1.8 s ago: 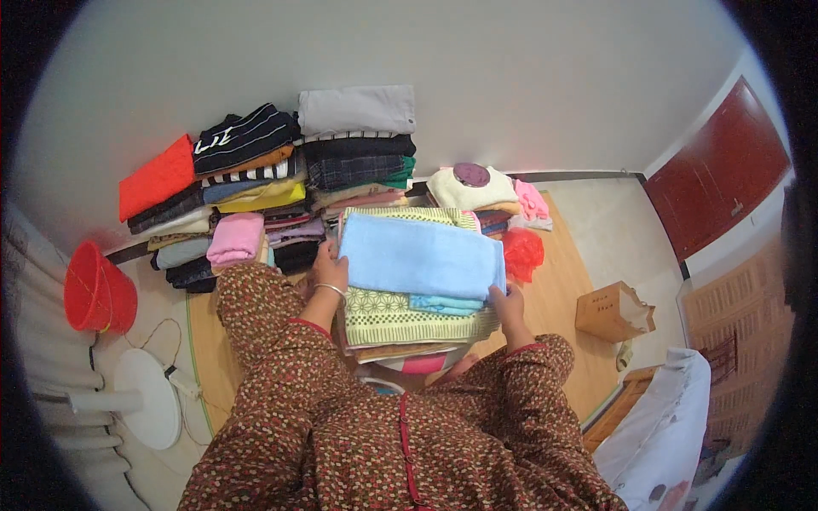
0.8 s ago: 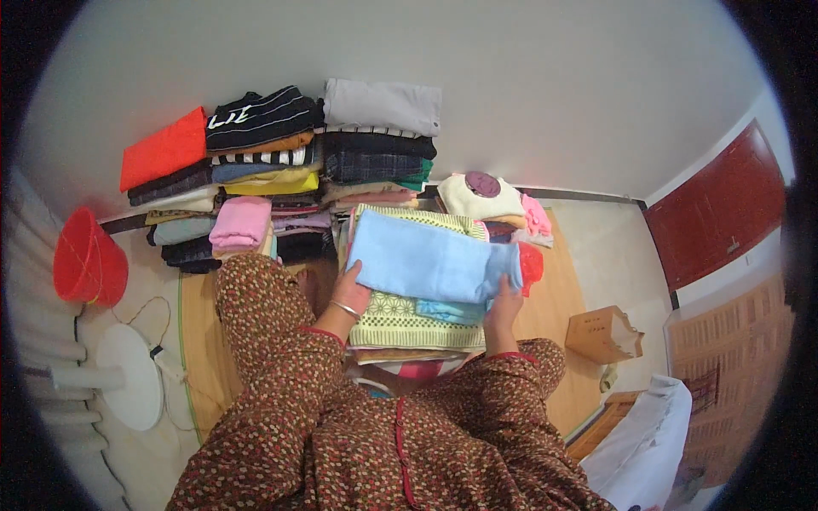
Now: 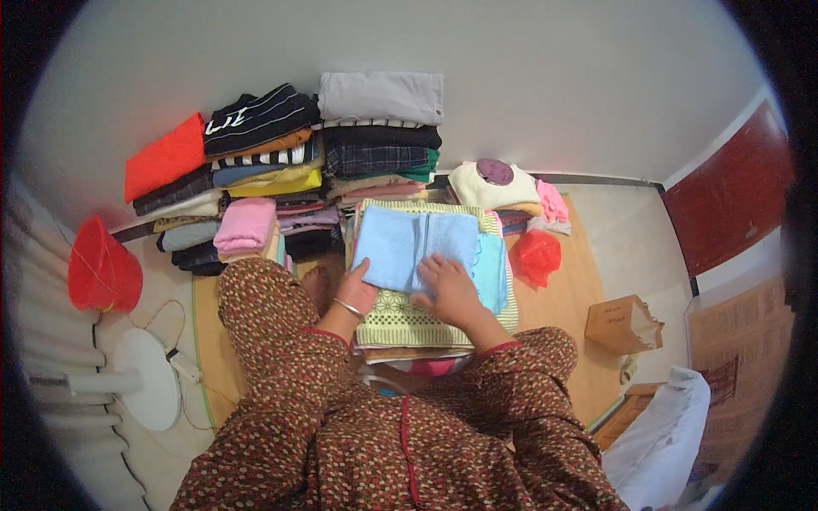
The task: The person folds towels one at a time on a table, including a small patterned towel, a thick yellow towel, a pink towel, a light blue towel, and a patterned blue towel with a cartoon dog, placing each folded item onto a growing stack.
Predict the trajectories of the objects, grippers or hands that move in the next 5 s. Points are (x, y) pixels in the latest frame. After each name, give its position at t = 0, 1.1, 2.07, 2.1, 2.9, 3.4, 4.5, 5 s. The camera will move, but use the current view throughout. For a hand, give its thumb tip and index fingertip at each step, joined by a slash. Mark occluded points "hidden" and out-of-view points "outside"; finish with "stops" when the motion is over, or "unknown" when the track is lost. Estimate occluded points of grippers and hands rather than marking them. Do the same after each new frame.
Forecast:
plain light blue towel: (414, 250) (446, 248) (434, 251) (434, 251) (426, 249) (448, 244) (464, 233) (475, 232)
left hand: (366, 258)/(374, 252) (461, 260)/(472, 251) (451, 300)/(459, 291) (453, 302)/(461, 292) (439, 240)/(429, 226) (440, 239)/(440, 222) (452, 252)/(446, 233) (463, 264)/(456, 246)
right hand: (423, 293)/(424, 263) (423, 299)/(422, 276) (431, 256)/(429, 232) (433, 251)/(434, 227) (433, 273)/(434, 243) (465, 233)/(467, 214) (479, 240)/(478, 224) (487, 234)/(485, 226)

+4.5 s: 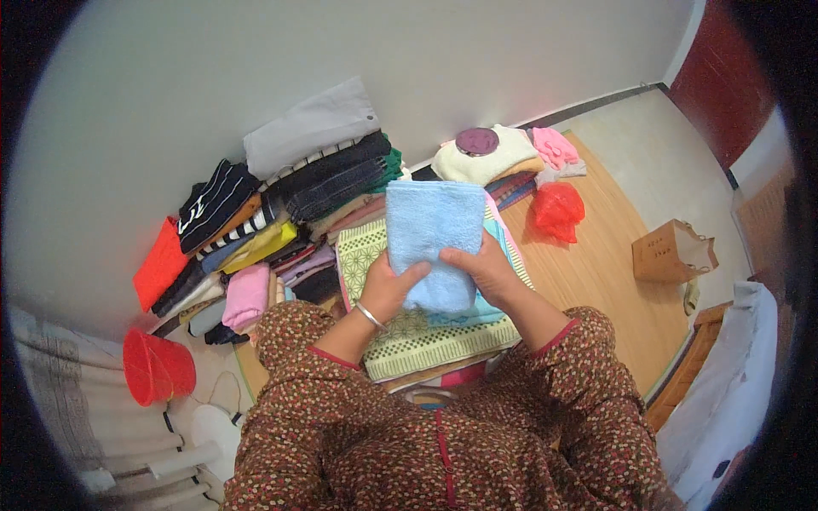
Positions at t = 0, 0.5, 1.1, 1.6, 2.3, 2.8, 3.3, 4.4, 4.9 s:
plain light blue towel: (435, 240) (452, 232) (420, 246) (434, 224) (217, 279) (245, 307) (242, 299) (241, 299) (234, 297)
left hand: (427, 267)/(420, 244) (442, 276)/(437, 253) (400, 229)/(399, 219) (428, 247)/(414, 227) (203, 289)/(217, 284) (235, 314)/(248, 315) (222, 295)/(224, 300) (224, 282)/(224, 274) (264, 253)/(261, 231)
right hand: (448, 246)/(449, 224) (463, 231)/(463, 218) (438, 264)/(439, 242) (449, 244)/(453, 225) (453, 266)/(455, 258) (452, 265)/(454, 259) (448, 269)/(449, 261) (448, 272)/(446, 265) (496, 248)/(495, 235)

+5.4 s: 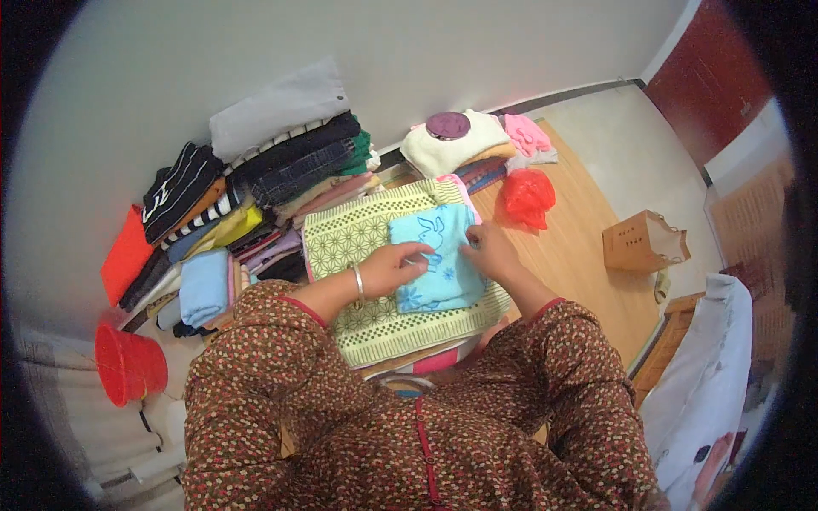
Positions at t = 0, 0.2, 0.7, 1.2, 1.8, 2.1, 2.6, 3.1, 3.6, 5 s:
blue towel with cartoon dog: (437, 259) (440, 261) (435, 257) (435, 261) (376, 281) (386, 281) (389, 278) (380, 274) (383, 274) (418, 129)
left hand: (426, 267)/(432, 250) (401, 231)/(395, 215) (363, 255)/(372, 233) (398, 283)/(408, 264) (307, 280)/(304, 263) (348, 303)/(361, 252) (371, 299)/(401, 268) (404, 289)/(409, 273) (404, 282)/(404, 272) (261, 98)/(282, 97)
right hand: (464, 252)/(472, 242) (422, 259)/(410, 244) (474, 263)/(476, 246) (465, 253)/(464, 235) (465, 289)/(459, 268) (444, 325)/(430, 285) (439, 282)/(436, 273) (448, 298)/(434, 272) (450, 306)/(435, 273) (580, 92)/(571, 84)

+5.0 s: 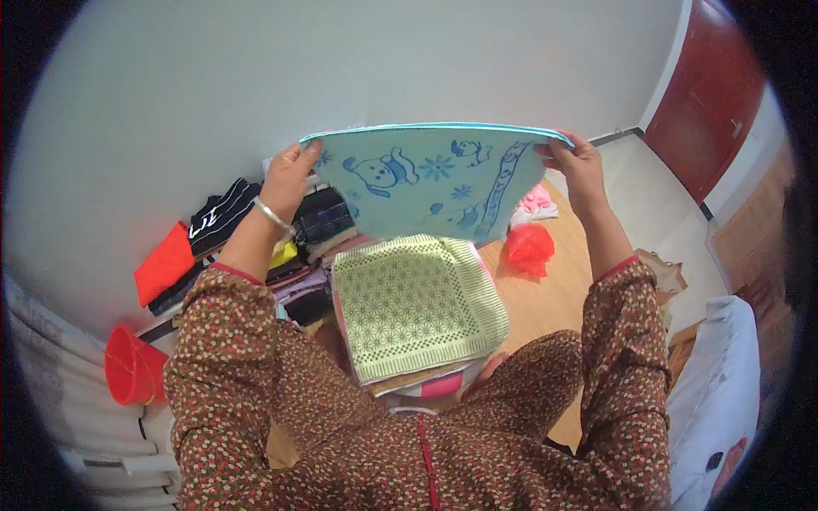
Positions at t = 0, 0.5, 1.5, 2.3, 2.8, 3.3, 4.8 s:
blue towel with cartoon dog: (428, 179) (420, 307) (410, 288) (414, 285) (406, 294) (398, 295) (424, 294)
left hand: (317, 151)/(330, 153) (338, 362)/(348, 360) (335, 287)/(330, 294) (355, 297)/(356, 291) (361, 296)/(367, 301) (364, 296)/(369, 300) (430, 293)/(433, 284)
right hand: (551, 147)/(544, 142) (517, 353)/(512, 348) (475, 267)/(479, 265) (482, 286)/(482, 277) (463, 288)/(466, 252) (422, 315)/(404, 291) (426, 347)/(419, 319)

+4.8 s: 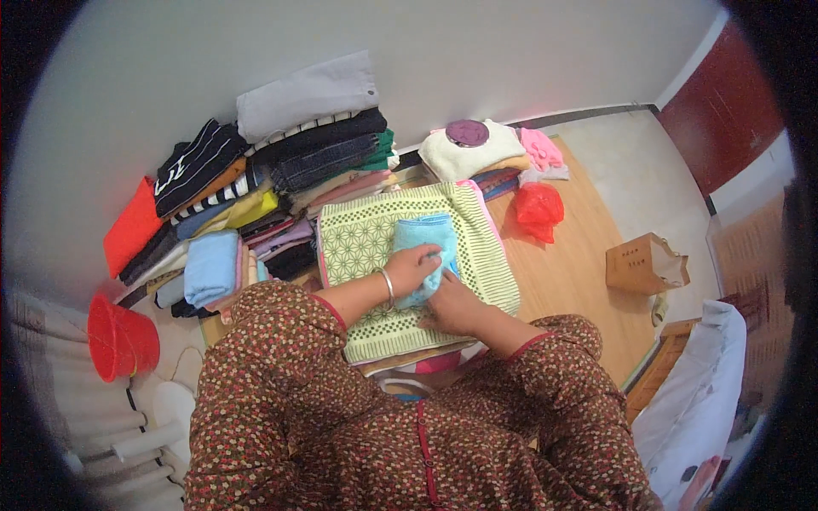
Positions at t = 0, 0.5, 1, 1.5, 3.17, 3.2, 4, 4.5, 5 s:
blue towel with cartoon dog: (424, 258) (419, 256) (421, 260) (466, 252) (522, 248) stops
towel pile topped with green patterned towel: (414, 272) (414, 272) (415, 270) (456, 265) (503, 262) stops
left hand: (432, 259)/(436, 247) (421, 288)/(437, 258) (316, 258)/(310, 273) (364, 237)/(371, 245) (547, 268)/(550, 241) (547, 267)/(550, 240) unknown
right hand: (423, 320)/(417, 288) (427, 284)/(432, 245) (425, 295)/(419, 262) (467, 286)/(470, 256) (495, 276)/(507, 252) stops

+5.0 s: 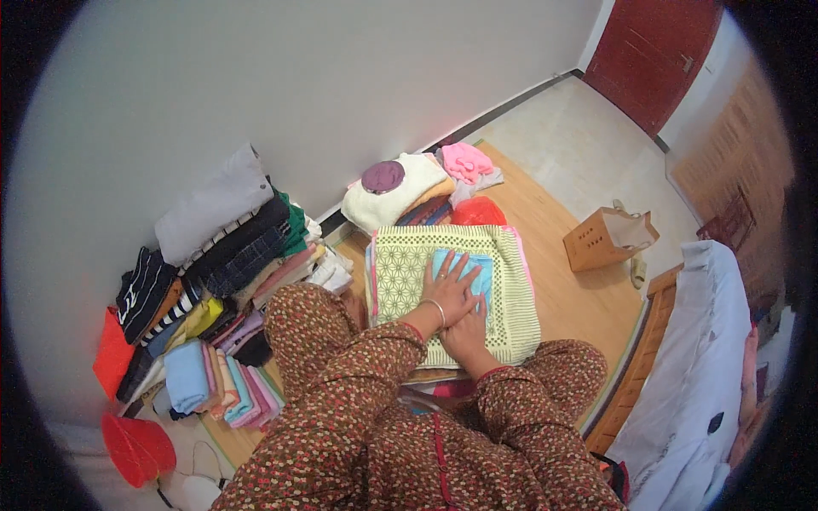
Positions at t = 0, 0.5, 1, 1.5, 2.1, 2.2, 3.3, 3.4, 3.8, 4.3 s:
blue towel with cartoon dog: (460, 284) (455, 292) (458, 294) (458, 294) (458, 294) (458, 294) (457, 293) (456, 291) (467, 252) (481, 249)
towel pile with white towel and purple disc on top: (395, 193) (395, 193) (394, 200) (396, 207) (478, 218) (483, 220) (490, 198) stops
left hand: (478, 297)/(478, 268) (366, 228)/(353, 223) (352, 207)/(331, 216) (360, 213)/(356, 205) (445, 222)/(441, 210) (453, 227)/(441, 217) (440, 283)/(427, 267) (446, 278)/(433, 264) (459, 242)/(461, 238) (483, 250)/(475, 228)
right hand: (438, 319)/(445, 292) (449, 324)/(450, 290) (495, 345)/(491, 320) (491, 331)/(487, 310) (504, 334)/(494, 304) (504, 336)/(494, 305) (478, 303)/(480, 298) (473, 294)/(471, 291) (474, 261)/(483, 242) (480, 255)/(500, 232)

